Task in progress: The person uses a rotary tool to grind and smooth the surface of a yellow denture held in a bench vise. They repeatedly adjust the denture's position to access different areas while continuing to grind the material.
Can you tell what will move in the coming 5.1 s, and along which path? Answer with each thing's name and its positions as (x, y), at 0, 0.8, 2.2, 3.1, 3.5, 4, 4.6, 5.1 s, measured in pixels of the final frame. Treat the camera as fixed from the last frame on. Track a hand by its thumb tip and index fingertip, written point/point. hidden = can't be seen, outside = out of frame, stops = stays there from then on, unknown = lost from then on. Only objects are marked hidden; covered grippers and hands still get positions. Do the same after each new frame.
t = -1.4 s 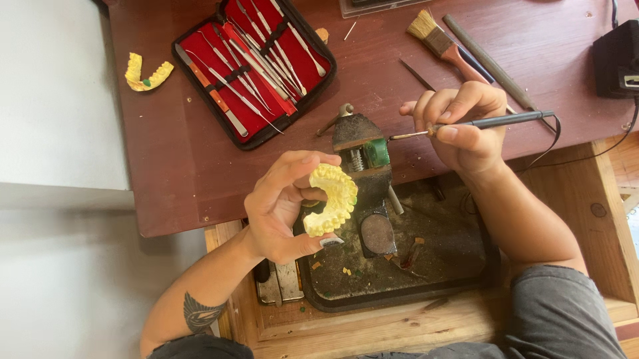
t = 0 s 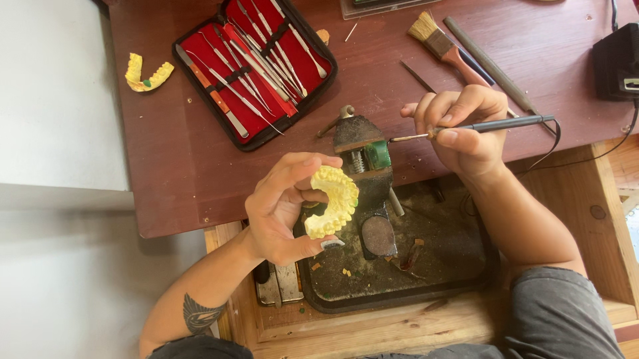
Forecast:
yellow dental arch model: (339, 200) (339, 201) (339, 200) (339, 200) (332, 188) (340, 190) (351, 201) (352, 201)
corded pen tool with metal tip: (473, 128) (473, 128) (475, 129) (477, 129) (476, 204) (459, 215) (444, 221) (444, 221)
left hand: (335, 243)/(316, 161) (334, 242)/(315, 162) (336, 243)/(315, 163) (334, 241)/(316, 161) (310, 217)/(312, 186) (308, 202)/(325, 166) (319, 205)/(342, 186) (322, 204)/(344, 183)
right hand: (441, 138)/(450, 127) (440, 138)/(448, 127) (441, 139)/(449, 128) (442, 140)/(450, 127) (416, 208)/(434, 196) (394, 214)/(411, 209) (378, 220)/(402, 217) (378, 218)/(406, 218)

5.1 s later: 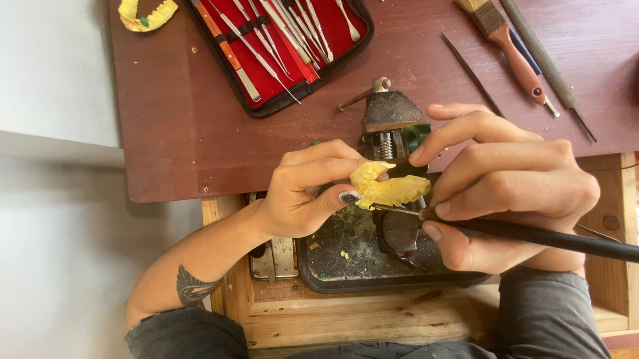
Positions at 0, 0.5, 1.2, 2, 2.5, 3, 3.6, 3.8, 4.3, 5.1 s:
yellow dental arch model: (385, 189) (385, 188) (385, 188) (385, 188) (385, 188) (369, 171) (350, 165) (352, 167) (372, 191) (385, 215)
corded pen tool with metal tip: (504, 229) (504, 220) (503, 221) (507, 229) (509, 227) (531, 226) (525, 229) (516, 229) (515, 233) (540, 234)
left hand: (351, 190)/(376, 168) (351, 190)/(376, 168) (351, 190)/(376, 168) (351, 188)/(376, 167) (350, 191)/(375, 169) (324, 180)/(338, 147) (326, 191)/(308, 182) (340, 208)/(314, 203) (375, 223)/(335, 179) (379, 226)/(355, 216)
right hand: (421, 216)/(454, 219) (420, 211)/(447, 211) (419, 213)/(446, 212) (424, 221)/(447, 219) (431, 220)/(453, 216) (472, 218)/(491, 205) (471, 216)/(486, 206) (464, 217)/(479, 207) (450, 209)/(470, 208) (465, 213)/(481, 211)

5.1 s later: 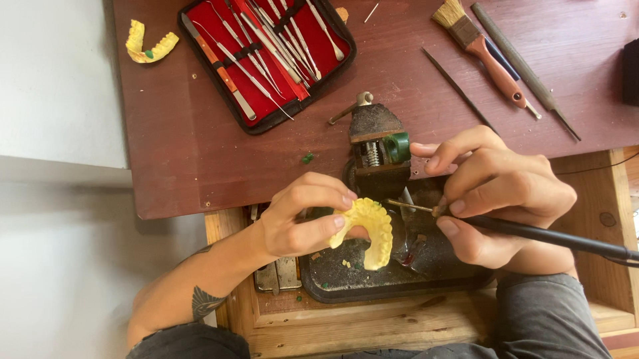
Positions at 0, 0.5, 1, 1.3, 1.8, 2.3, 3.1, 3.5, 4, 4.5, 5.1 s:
yellow dental arch model: (371, 219) (375, 219) (379, 205) stops
corded pen tool with metal tip: (509, 228) (512, 221) (510, 211) (508, 219) (505, 218) (503, 217) (503, 213) stops
left hand: (369, 231)/(342, 221) (374, 236)/(361, 217) (374, 221)/(358, 224) stops
right hand: (442, 213)/(456, 211) (440, 214)/(463, 210) (437, 198)/(457, 199) (425, 202)/(451, 203) (422, 200)/(451, 202) (419, 199)/(452, 203) (426, 196)/(451, 199) stops

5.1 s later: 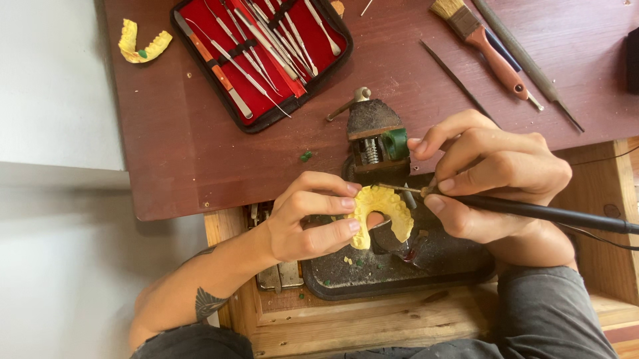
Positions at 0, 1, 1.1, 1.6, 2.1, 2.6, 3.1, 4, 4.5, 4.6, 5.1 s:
corded pen tool with metal tip: (507, 206) (537, 127) (533, 117) (517, 116) (515, 118) stops
right hand: (424, 189)/(450, 192) (483, 137)/(502, 121) (478, 129)/(495, 117) (466, 133)/(480, 119) (467, 136)/(484, 120) stops

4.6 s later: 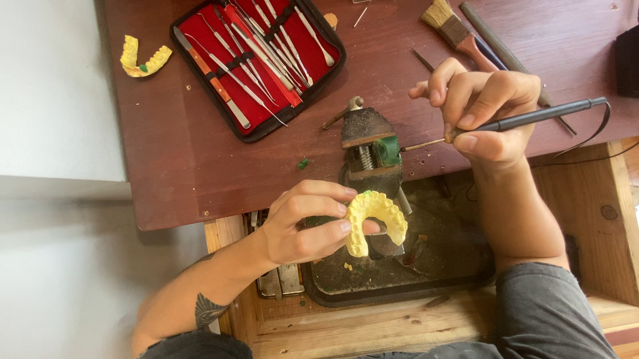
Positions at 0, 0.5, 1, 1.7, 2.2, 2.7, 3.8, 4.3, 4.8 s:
yellow dental arch model: (374, 207) (374, 208) (375, 207) (375, 207) (374, 207) (374, 207) (358, 208) stops
corded pen tool with metal tip: (502, 125) (503, 126) (501, 125) (502, 125) (502, 125) (503, 126) (494, 191) (488, 194) (490, 195)
left hand: (375, 230)/(348, 225) (375, 231)/(348, 224) (375, 231)/(348, 224) (375, 232)/(348, 225) (375, 231)/(348, 224) (375, 231)/(348, 224) (352, 213)/(333, 186) (345, 207)/(332, 177) (347, 209)/(330, 181)
right hand: (457, 141)/(473, 128) (459, 142)/(473, 129) (457, 141)/(472, 129) (458, 142)/(473, 127) (458, 142)/(474, 128) (457, 141)/(474, 128) (424, 197)/(445, 190) (416, 194)/(440, 192) (423, 195)/(443, 192)

